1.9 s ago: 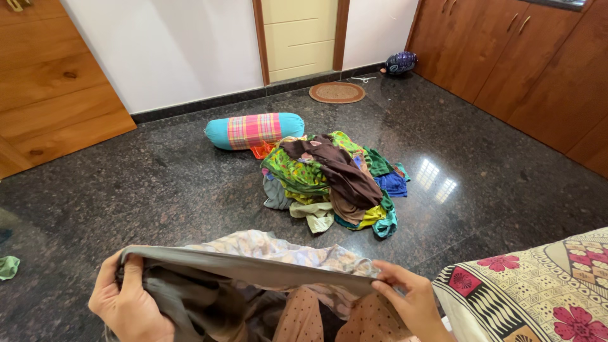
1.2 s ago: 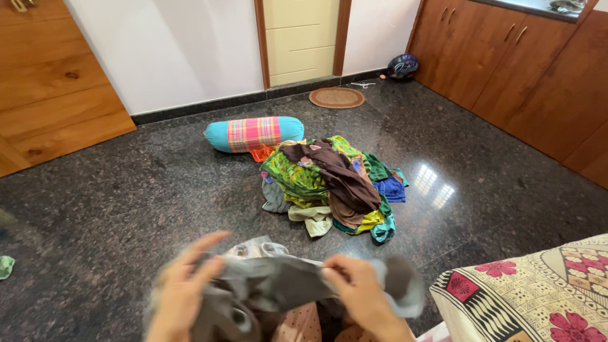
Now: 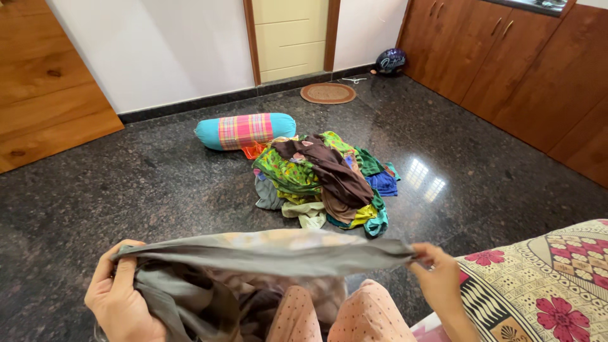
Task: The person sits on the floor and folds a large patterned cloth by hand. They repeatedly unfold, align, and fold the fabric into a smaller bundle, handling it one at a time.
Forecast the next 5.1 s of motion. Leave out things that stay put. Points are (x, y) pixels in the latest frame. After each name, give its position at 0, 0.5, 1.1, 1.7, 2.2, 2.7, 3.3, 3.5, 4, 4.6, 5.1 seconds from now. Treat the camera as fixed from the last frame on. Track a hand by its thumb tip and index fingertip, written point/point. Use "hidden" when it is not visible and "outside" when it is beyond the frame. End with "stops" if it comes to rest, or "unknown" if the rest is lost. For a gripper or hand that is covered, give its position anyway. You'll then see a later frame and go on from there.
grey cloth with peach oval pattern: (247, 276) (243, 274) (235, 282) (234, 281) (279, 197) (295, 154) (317, 166) (334, 185) (266, 234) (253, 260) (259, 262)
left hand: (130, 247)/(136, 243) (137, 249)/(142, 245) (125, 256)/(130, 253) (115, 257)/(118, 253) (110, 98)/(116, 89) (134, 36)/(142, 30) (285, 74)/(295, 78) (308, 95)/(301, 70) (285, 217)/(300, 224) (310, 261)/(304, 249) (316, 287)/(314, 278)
right hand: (409, 263)/(408, 247) (387, 280)/(389, 272) (395, 270)/(395, 258) (402, 262)/(396, 257) (504, 137)/(509, 131) (557, 112)/(562, 106) (473, 222)/(474, 213) (448, 212)/(453, 209) (315, 258)/(324, 258) (326, 275)/(336, 274) (321, 279)/(336, 272)

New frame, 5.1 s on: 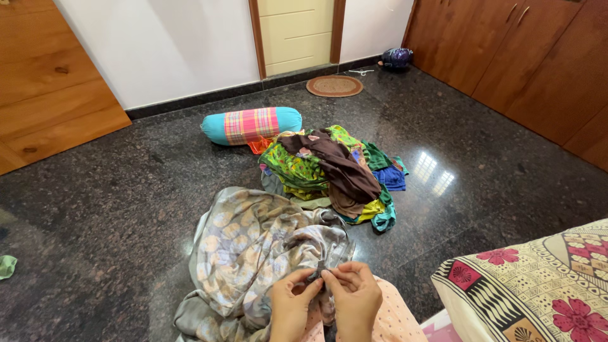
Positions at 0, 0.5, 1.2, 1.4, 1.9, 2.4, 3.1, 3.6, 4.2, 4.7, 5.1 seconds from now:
grey cloth with peach oval pattern: (264, 258) (262, 262) (248, 263) (270, 261) (206, 263) (175, 274) (243, 205) (268, 240) (279, 285) (269, 313) (268, 321)
left hand: (319, 282)/(318, 274) (315, 286)/(316, 275) (298, 243)/(300, 240) (283, 194)/(285, 191) (168, 187)/(170, 183) (67, 204)/(63, 195) outside (60, 170)/(54, 169) (126, 256)/(118, 254) (93, 317)/(83, 323) (86, 325)/(78, 329)
right hand: (325, 275)/(339, 268) (324, 279)/(339, 272) (319, 278)/(321, 259) (280, 286)/(276, 269) (230, 249)/(234, 232) (214, 269)/(213, 261) (423, 93)/(428, 74) (436, 212)/(431, 196) (448, 330)/(431, 309) outside/(365, 340) outside/(327, 341)

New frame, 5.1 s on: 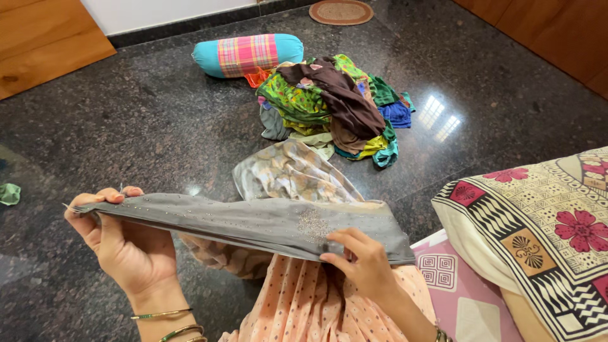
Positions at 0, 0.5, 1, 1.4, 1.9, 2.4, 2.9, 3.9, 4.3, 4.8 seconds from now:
left hand: (101, 206)/(93, 208) (108, 202)/(103, 204) (113, 194)/(102, 194) (110, 196)/(98, 195) (108, 195)/(97, 196) (108, 196)/(98, 195) (107, 198)/(98, 197) (105, 201)/(94, 200) (103, 201)/(92, 201) (101, 202)/(89, 200)
right hand: (325, 257)/(331, 239) (336, 243)/(330, 236) (361, 245)/(358, 236) (345, 253)/(348, 243) (347, 246)/(347, 238) (358, 233)/(360, 228) (356, 229)/(356, 216) (343, 229)/(346, 223) (353, 219)/(359, 220) (356, 243)/(347, 239)

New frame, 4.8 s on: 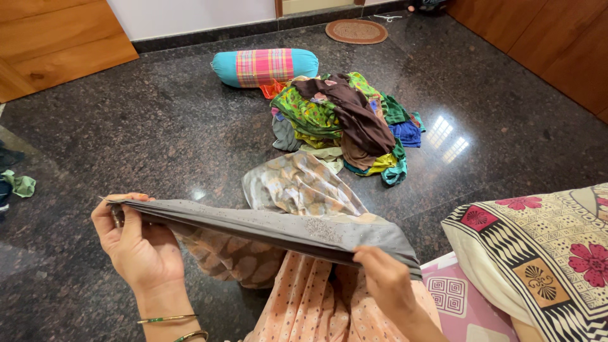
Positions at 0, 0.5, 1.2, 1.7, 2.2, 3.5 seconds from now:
grey cloth with peach oval pattern: (283, 226) (283, 225) (278, 203) (281, 221) (315, 202) (297, 242)
left hand: (125, 202)/(115, 200) (125, 197)/(116, 196) (125, 155)/(122, 149) (317, 197)/(316, 172) (295, 142)/(302, 137) (193, 206)/(198, 198)
right hand: (367, 262)/(358, 256) (355, 256)/(361, 252) (399, 184)/(389, 188) (327, 192)/(328, 189) (367, 208)/(361, 190) (361, 251)/(349, 242)

